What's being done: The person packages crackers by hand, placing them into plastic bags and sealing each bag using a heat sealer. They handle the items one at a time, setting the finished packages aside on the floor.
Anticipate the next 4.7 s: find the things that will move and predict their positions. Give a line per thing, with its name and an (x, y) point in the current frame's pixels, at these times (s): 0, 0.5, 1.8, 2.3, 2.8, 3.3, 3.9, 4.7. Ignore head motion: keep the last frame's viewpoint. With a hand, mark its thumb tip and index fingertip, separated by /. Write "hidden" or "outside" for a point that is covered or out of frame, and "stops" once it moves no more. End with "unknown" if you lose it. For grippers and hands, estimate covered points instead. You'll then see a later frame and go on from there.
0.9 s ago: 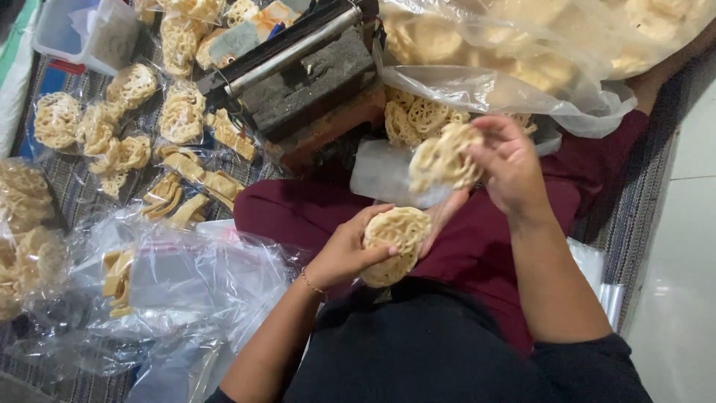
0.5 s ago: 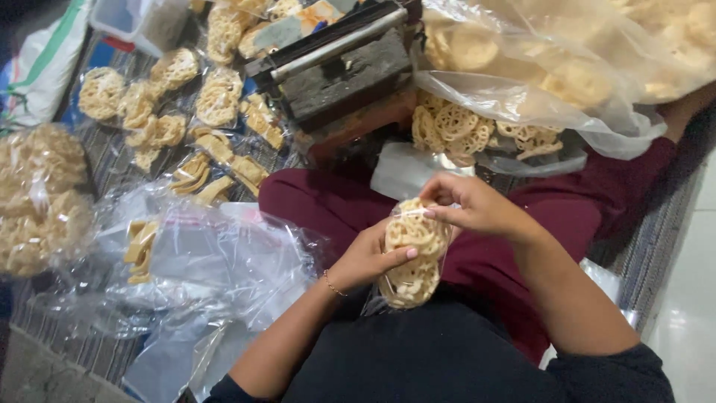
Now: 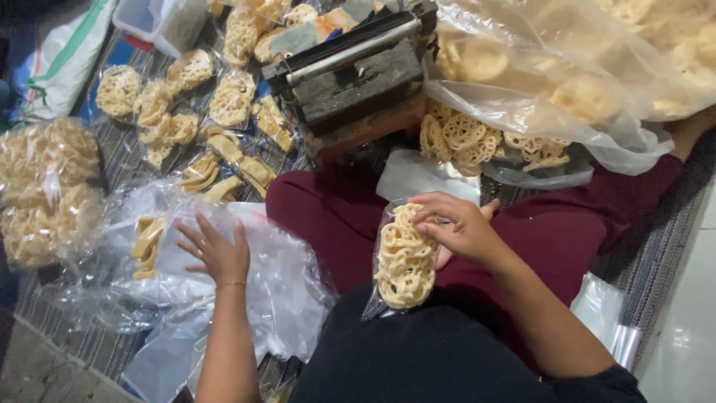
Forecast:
small clear bag of crackers: (405, 257) (402, 238) (403, 198) (396, 171) (372, 113) (372, 121) (358, 198) hidden
round lattice cracker: (407, 233) (412, 218) hidden hidden hidden hidden hidden hidden
left hand: (239, 224)/(199, 216) (346, 220)/(331, 181) (367, 185)/(359, 173) (365, 163)/(366, 158) (330, 81)/(331, 89) (328, 88)/(331, 93) (297, 168)/(302, 167) (393, 176)/(401, 175)
right hand: (417, 227)/(411, 220) (432, 202)/(430, 198) (448, 186)/(459, 188) (430, 155)/(426, 153) (392, 52)/(393, 58) (398, 65)/(395, 66) (379, 233)/(385, 175) (412, 148)/(405, 149)

